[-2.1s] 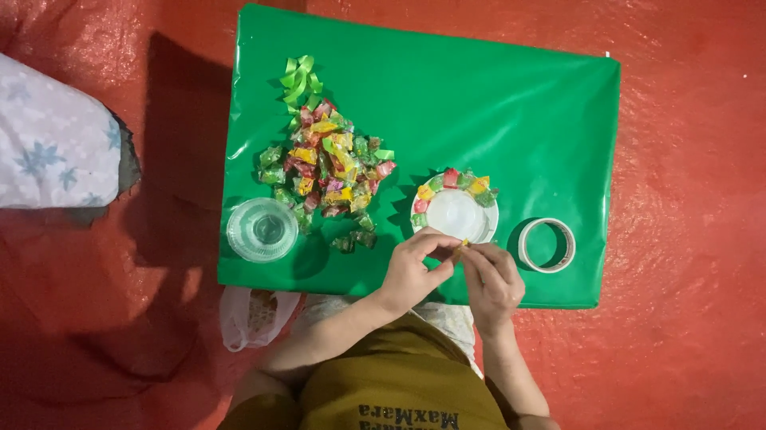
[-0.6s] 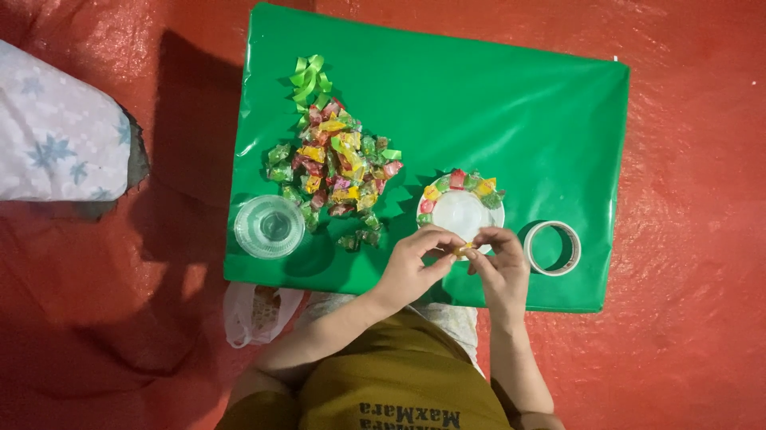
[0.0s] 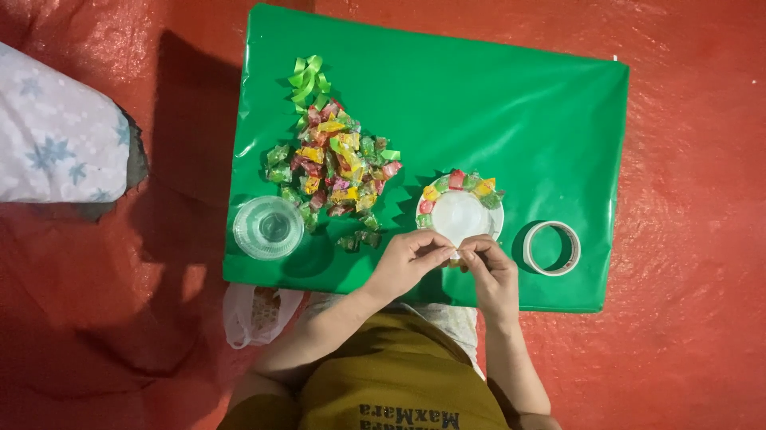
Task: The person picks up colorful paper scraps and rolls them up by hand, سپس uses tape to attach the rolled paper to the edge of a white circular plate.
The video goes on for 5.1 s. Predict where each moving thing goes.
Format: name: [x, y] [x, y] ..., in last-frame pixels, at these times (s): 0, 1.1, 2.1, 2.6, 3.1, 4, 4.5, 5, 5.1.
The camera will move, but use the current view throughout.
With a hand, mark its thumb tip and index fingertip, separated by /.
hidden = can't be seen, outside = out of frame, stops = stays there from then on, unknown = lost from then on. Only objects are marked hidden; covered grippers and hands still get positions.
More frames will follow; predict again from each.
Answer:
left hand: [455, 250]/[458, 249] [450, 249]/[453, 253] [452, 251]/[451, 256] [455, 249]/[452, 252] [452, 252]/[452, 256] [444, 258]/[447, 258] [444, 265]/[445, 266] stops
right hand: [464, 251]/[462, 252] [459, 251]/[458, 251] [458, 252]/[456, 250] [457, 253]/[458, 251] [464, 253]/[464, 255] [487, 307]/[482, 288] [453, 273]/[458, 258] [450, 275]/[458, 266] [451, 277]/[455, 268]

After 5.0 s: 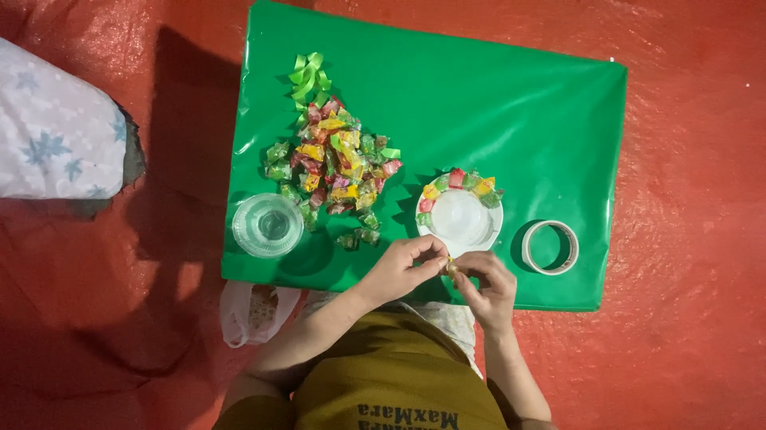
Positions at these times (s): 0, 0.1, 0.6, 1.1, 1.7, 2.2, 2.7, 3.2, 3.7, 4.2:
yellow wrapper piece: [450, 265] [450, 267] [445, 266] [449, 259] [451, 263] [447, 262] [444, 262] [442, 266] [441, 256] [432, 231]
left hand: [445, 261]/[448, 263] [446, 262]/[448, 264] [448, 256]/[448, 255] [450, 264]/[452, 248] [446, 268]/[447, 257] [450, 271]/[450, 254] [446, 270]/[447, 257] [433, 268]/[433, 261] [428, 264]/[426, 252] [414, 246]/[418, 232]
right hand: [450, 273]/[458, 263] [450, 275]/[455, 266] [454, 260]/[454, 261] [458, 261]/[459, 251] [460, 263]/[455, 259] [458, 258]/[453, 261] [459, 258]/[455, 260] [458, 263]/[453, 252] [452, 256]/[456, 258] [440, 240]/[436, 243]

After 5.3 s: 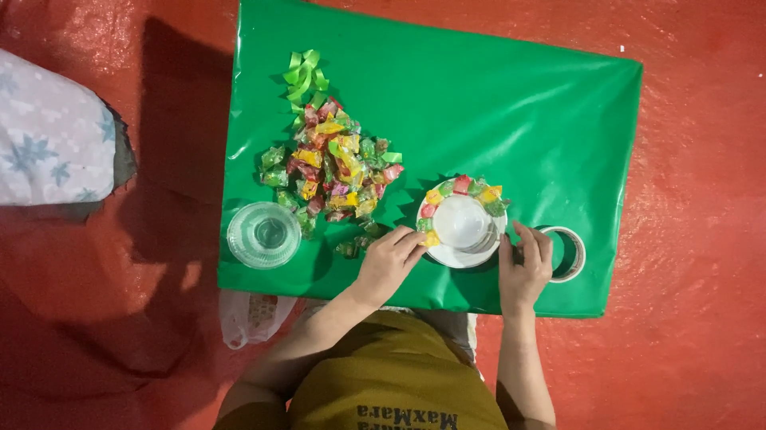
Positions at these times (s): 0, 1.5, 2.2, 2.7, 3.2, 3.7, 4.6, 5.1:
yellow wrapper piece: [431, 239] [424, 218] stops
green wrapper piece: [347, 250] [347, 250] [347, 250] [347, 250] [353, 261] [369, 270] hidden hidden
left hand: [428, 245]/[424, 238] [420, 227]/[418, 210] [386, 228]/[378, 211] [340, 257]/[342, 239] [348, 266]/[348, 266] [368, 273]/[365, 269] [331, 258]/[335, 245] [332, 257]/[338, 247]
right hand: [510, 235]/[516, 226] [491, 247]/[497, 241] [510, 253]/[523, 241] [376, 259]/[373, 250] [365, 268]/[355, 258] [370, 276]/[367, 267] [319, 206]/[321, 211] [332, 216]/[326, 205]

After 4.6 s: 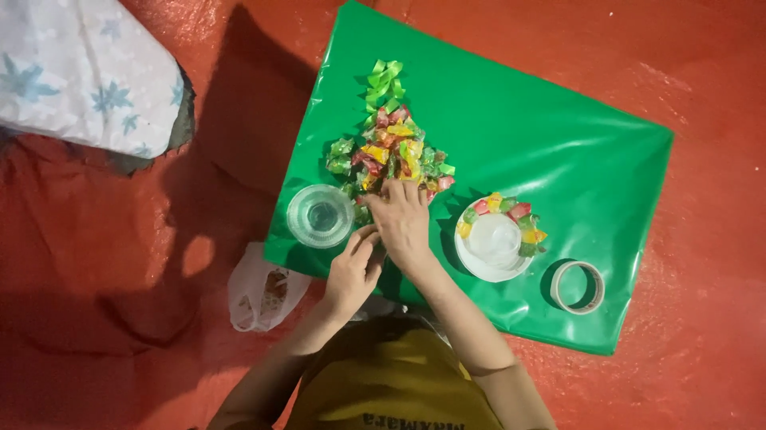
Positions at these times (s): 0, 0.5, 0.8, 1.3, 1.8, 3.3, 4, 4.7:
red wrapper piece: [383, 209] [380, 207] [402, 228] [421, 251] [427, 267] [460, 303] [463, 291] [460, 287]
left hand: [375, 251]/[383, 239] [377, 249]/[385, 241] [385, 247]/[389, 238] [420, 258]/[420, 239] [419, 265]/[415, 258] [458, 307]/[464, 295] [463, 297]/[461, 295] [461, 280]/[464, 282]
right hand: [372, 200]/[373, 205] [385, 211]/[382, 200] [406, 237]/[403, 223] [428, 260]/[426, 249] [432, 278]/[440, 253] [461, 305]/[462, 297] [465, 291]/[466, 292] [468, 286]/[465, 285]

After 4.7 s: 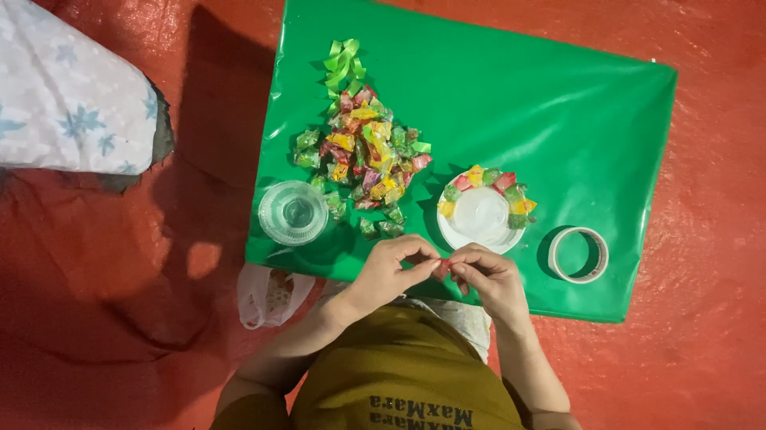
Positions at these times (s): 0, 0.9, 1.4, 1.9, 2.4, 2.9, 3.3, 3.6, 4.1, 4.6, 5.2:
red wrapper piece: [443, 268] [451, 275] [453, 268] [450, 278] [451, 275] [450, 269] [458, 264] [470, 250] [476, 214] [469, 214] [464, 213]
left hand: [438, 262]/[442, 263] [448, 270]/[447, 270] [452, 265]/[455, 259] [449, 275]/[447, 275] [448, 266]/[448, 265] [443, 268]/[441, 261] [451, 281]/[446, 253] [453, 264]/[450, 248] [449, 225]/[449, 219] [448, 234]/[451, 220] [451, 236]/[449, 216]
right hand: [454, 266]/[450, 265] [455, 270]/[454, 271] [457, 260]/[459, 262] [448, 271]/[451, 272] [459, 259]/[453, 267] [444, 276]/[448, 264] [454, 270]/[459, 263] [461, 259]/[467, 250] [487, 238]/[484, 229] stops

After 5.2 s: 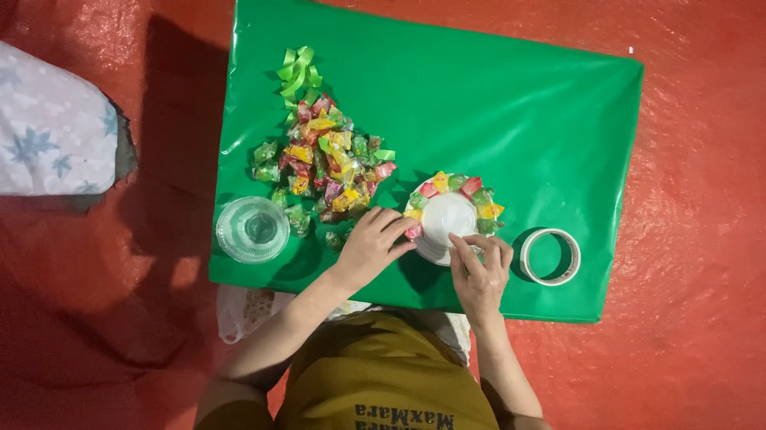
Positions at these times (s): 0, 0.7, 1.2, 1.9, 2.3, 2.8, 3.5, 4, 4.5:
red wrapper piece: [413, 232] [402, 219] stops
green wrapper piece: hidden hidden hidden hidden hidden hidden [328, 211] [336, 215] [348, 220]
pink-purple wrapper piece: [333, 191] [333, 191] [333, 191] [333, 191] [333, 191] [333, 191] [333, 191] [345, 199] [358, 208]
left hand: [419, 245]/[416, 225] [425, 279]/[385, 210] [432, 276]/[372, 200] [419, 250]/[376, 179] [324, 204]/[333, 192] [328, 210]/[324, 203] [326, 216]/[326, 205] [332, 221]/[335, 211] [342, 230]/[342, 204]
right hand: [456, 245]/[450, 235] [510, 244]/[530, 219] [491, 250]/[533, 220] [480, 261]/[535, 239] [469, 275]/[497, 264] [422, 286]/[421, 273] [400, 279]/[395, 270] [354, 220]/[345, 204] [353, 235]/[363, 208]

